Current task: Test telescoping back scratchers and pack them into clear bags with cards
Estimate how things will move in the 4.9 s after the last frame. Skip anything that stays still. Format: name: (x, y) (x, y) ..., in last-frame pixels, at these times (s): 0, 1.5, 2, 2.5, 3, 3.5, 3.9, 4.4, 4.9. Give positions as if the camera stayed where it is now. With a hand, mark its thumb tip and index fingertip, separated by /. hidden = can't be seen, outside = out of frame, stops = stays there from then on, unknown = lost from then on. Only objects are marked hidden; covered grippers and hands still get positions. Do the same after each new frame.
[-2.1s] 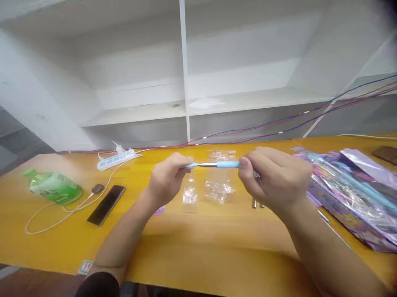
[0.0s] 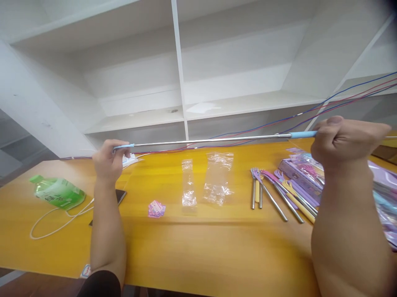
light blue telescoping back scratcher: (220, 139) (218, 138) (210, 143) (212, 152) (213, 158) (215, 167) (214, 169) (216, 169) (217, 167)
left hand: (125, 146)/(126, 145) (135, 147)/(133, 144) (148, 150)/(148, 146) (167, 157)/(168, 155) (181, 162)/(182, 161) (191, 171)/(193, 170) (188, 171)/(190, 171) (193, 173)/(195, 171) (191, 171)/(191, 170)

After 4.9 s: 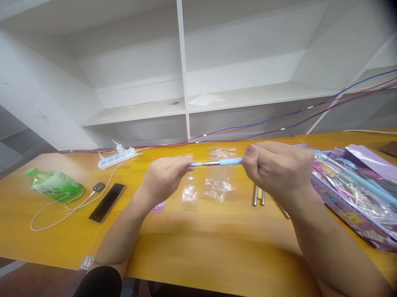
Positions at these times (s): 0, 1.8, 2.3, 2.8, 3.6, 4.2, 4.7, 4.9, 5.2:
light blue telescoping back scratcher: (221, 163) (230, 131) (230, 138) (229, 141) (204, 147) (210, 154) (214, 159) (216, 159) (218, 159)
left hand: (193, 167)/(193, 165) (117, 137)/(119, 137) (113, 133)/(129, 141) (134, 140)/(147, 148) (122, 140)/(136, 151) (138, 153)/(153, 163) (152, 162)/(164, 165) (154, 162)/(165, 162) (156, 165)/(165, 160)
right hand: (250, 147)/(265, 169) (374, 111)/(350, 134) unknown

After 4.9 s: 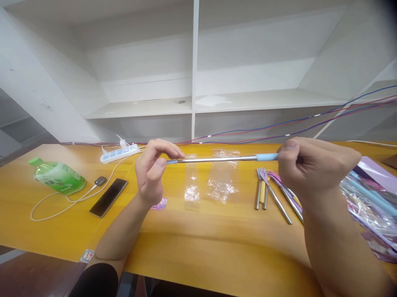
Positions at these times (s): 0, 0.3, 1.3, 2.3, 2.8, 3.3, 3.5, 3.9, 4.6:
light blue telescoping back scratcher: (228, 159) (231, 159) (223, 172) (240, 157) (222, 165) (221, 162) (229, 153) (312, 105) (363, 134)
long narrow clear plastic bag: (192, 178) (192, 178) (192, 178) (194, 175) (204, 170) (207, 166) (208, 160) (234, 136) (230, 126)
left hand: (168, 158)/(178, 159) (169, 161)/(178, 157) (196, 173)/(206, 179) (189, 198)/(190, 198) (201, 175)/(199, 176) (207, 184)/(202, 167) (204, 178)/(200, 160) (187, 198)/(192, 199) (209, 213)/(215, 192)
right hand: (288, 147)/(294, 167) (293, 145)/(301, 167) (226, 169)/(242, 175) (243, 159)/(272, 166) (217, 173)/(221, 167) (211, 176)/(214, 177) (212, 171)/(217, 172) (269, 126)/(268, 132) (277, 136)/(275, 137)

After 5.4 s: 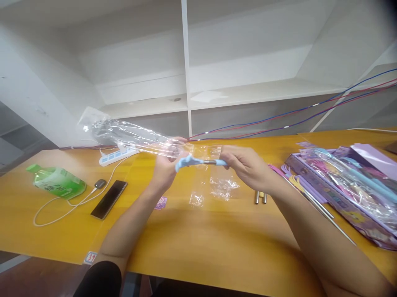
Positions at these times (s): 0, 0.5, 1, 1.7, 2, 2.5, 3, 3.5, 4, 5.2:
light blue telescoping back scratcher: (212, 163) (224, 141) (224, 143) (225, 145) (226, 146) (226, 148) (231, 144) (224, 147) (222, 146) (195, 160)
long narrow clear plastic bag: (140, 140) (128, 140) (126, 139) (142, 139) (137, 139) (141, 139) (139, 140) (141, 139) (128, 145) (150, 154)
left hand: (191, 152)/(186, 143) (179, 143)/(175, 140) (174, 140)/(172, 138) (178, 142)/(178, 141) (177, 142)/(179, 145) (184, 147)/(184, 147) (175, 141)/(179, 144) (181, 145)/(186, 147) (183, 146)/(183, 143) (210, 164)/(204, 158)
right hand: (222, 153)/(225, 168) (232, 146)/(245, 155) (233, 147)/(240, 153) (234, 145)/(233, 147) (237, 146)/(235, 148) (234, 147)/(231, 149) (237, 144)/(234, 146) (230, 148)/(227, 150) (229, 148)/(227, 149) (209, 165)/(222, 157)

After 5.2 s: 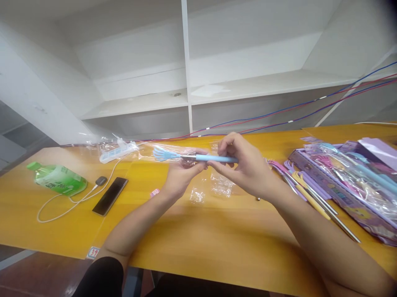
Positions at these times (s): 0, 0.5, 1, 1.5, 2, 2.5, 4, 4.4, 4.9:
light blue telescoping back scratcher: (195, 157) (179, 149) (171, 152) (173, 142) (185, 160) (195, 153) (183, 142) (187, 143) (188, 143)
long narrow clear plastic bag: (149, 151) (146, 146) (159, 147) (167, 137) (181, 160) (193, 151) (177, 131) (180, 131) (181, 130)
left hand: (210, 161)/(204, 154) (196, 154)/(193, 147) (209, 170)/(210, 160) (214, 185)/(206, 180) (217, 181)/(209, 179) (206, 161)/(214, 170) (201, 157)/(200, 145) (204, 161)/(206, 153) (205, 162)/(210, 154)
right hand: (210, 161)/(223, 153) (225, 159)/(225, 157) (213, 165)/(212, 167) (208, 168)/(203, 166) (209, 172)/(201, 165) (204, 184)/(201, 166) (203, 175)/(204, 175) (205, 171)/(207, 173) (203, 170)/(209, 174)

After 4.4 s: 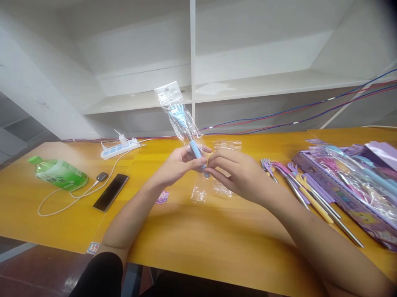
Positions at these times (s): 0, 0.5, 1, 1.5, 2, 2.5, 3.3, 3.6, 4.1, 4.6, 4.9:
light blue telescoping back scratcher: (191, 141) (193, 141) (191, 140) (194, 143) (199, 143) (203, 142) (210, 138) (215, 142) (224, 148) (227, 151) (224, 152)
long narrow clear plastic bag: (185, 129) (186, 128) (183, 125) (188, 129) (193, 130) (198, 128) (206, 125) (211, 124) (224, 123) (229, 135) (225, 136)
left hand: (208, 159)/(210, 152) (210, 161)/(214, 153) (212, 172)/(216, 152) (212, 177)/(215, 163) (212, 178)/(220, 166) (213, 179)/(213, 171) (217, 174)/(207, 187) (215, 184)/(205, 201) (217, 200)/(210, 214) (214, 199)/(203, 212) (213, 199)/(198, 211)
right hand: (208, 170)/(211, 172) (207, 169)/(213, 173) (208, 168)/(220, 166) (203, 174)/(223, 181) (205, 180)/(216, 187) (209, 174)/(218, 187) (218, 172)/(215, 190) (224, 184)/(224, 204) (228, 204)/(239, 221) (233, 205)/(245, 225) (241, 204)/(245, 223)

